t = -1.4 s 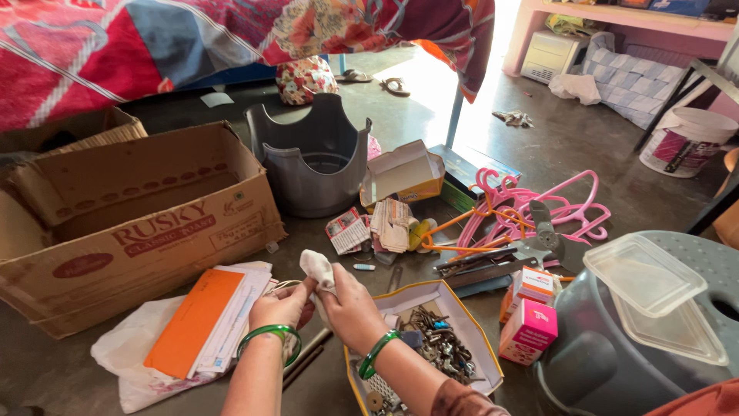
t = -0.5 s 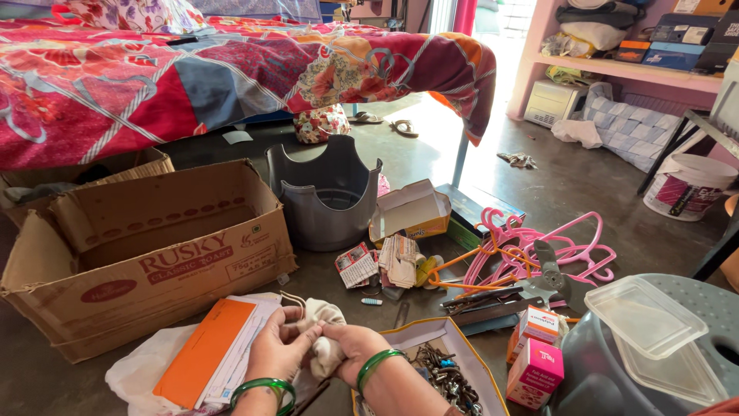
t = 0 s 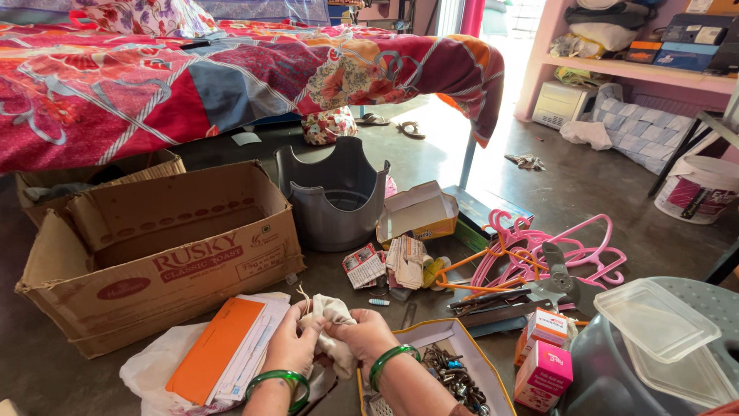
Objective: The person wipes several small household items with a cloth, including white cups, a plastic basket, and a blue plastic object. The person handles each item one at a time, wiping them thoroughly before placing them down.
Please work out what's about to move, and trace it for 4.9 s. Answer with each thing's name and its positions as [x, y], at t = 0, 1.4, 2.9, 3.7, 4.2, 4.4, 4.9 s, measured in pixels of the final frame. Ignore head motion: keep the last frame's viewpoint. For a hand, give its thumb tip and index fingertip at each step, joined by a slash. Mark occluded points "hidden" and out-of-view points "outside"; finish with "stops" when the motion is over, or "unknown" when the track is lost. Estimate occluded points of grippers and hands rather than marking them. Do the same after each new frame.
white wiping cloth: [331, 329] [349, 324] [302, 317] [274, 356] outside outside outside
small white fitting with wire: [306, 318] [330, 333] [284, 308] [242, 339] outside outside hidden
left hand: [322, 320]/[316, 307] [337, 334]/[328, 349] [299, 311]/[290, 319] [262, 348]/[241, 346] outside outside outside
right hand: [323, 322]/[329, 320] [338, 308]/[341, 311] [302, 319]/[303, 306] [268, 346]/[268, 345] outside outside [202, 404]/outside

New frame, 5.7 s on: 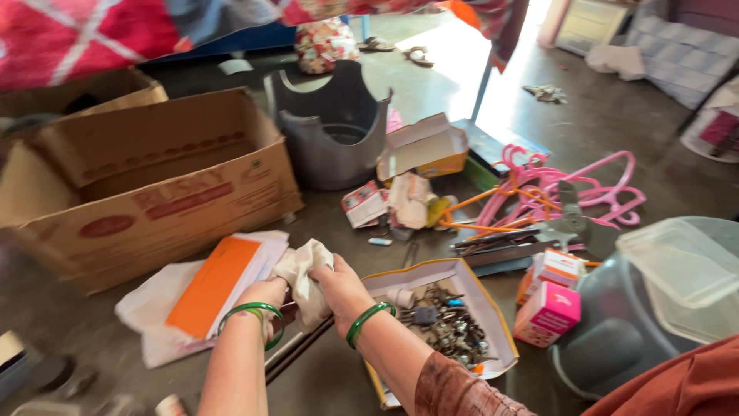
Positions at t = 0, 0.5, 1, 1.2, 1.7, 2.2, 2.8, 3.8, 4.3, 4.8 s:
white wiping cloth: [305, 277] [420, 244] [398, 276] [388, 285] [396, 272] [412, 246] [378, 259] [358, 250] [378, 234] [325, 241]
white cup-shaped bulb holder: [401, 298] [401, 298] [391, 288] [387, 284] [378, 274] [370, 255] [354, 258] [335, 249] [354, 245] [308, 252]
left hand: [290, 279]/[300, 279] [371, 245]/[381, 248] [364, 229]/[365, 234] [359, 227]/[362, 235] [368, 248]/[363, 253] [357, 241]/[364, 252] [344, 242]/[349, 257] [336, 224]/[335, 262] [357, 244]/[358, 234] [320, 248]/[321, 250]
right hand: [311, 267]/[307, 254] [424, 237]/[422, 232] [408, 280]/[406, 266] [399, 294]/[397, 277] [390, 278]/[397, 263] [424, 232]/[425, 237] [375, 278]/[382, 263] [365, 266]/[366, 239] [376, 213]/[368, 216] [329, 265]/[333, 234]

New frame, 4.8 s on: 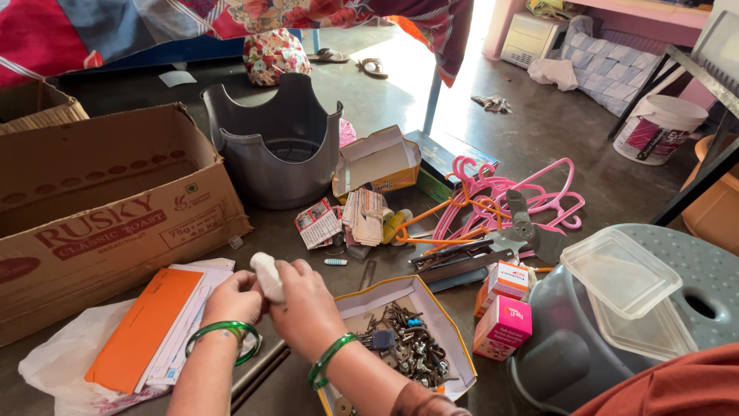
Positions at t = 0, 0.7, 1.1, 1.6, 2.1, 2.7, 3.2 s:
white wiping cloth: [268, 277] [269, 294] [286, 282] [258, 305] outside outside outside
white cup-shaped bulb holder: [255, 285] [249, 297] [266, 287] [227, 305] outside hidden hidden
left hand: [266, 282]/[269, 283] [267, 298]/[272, 301] [257, 280]/[266, 289] [208, 305]/[220, 312] [118, 395]/[127, 403] outside [136, 411]/[140, 405]
right hand: [274, 304]/[278, 268] [267, 322]/[279, 301] [275, 266]/[282, 277] [257, 280]/[249, 287] outside/[107, 415] outside outside

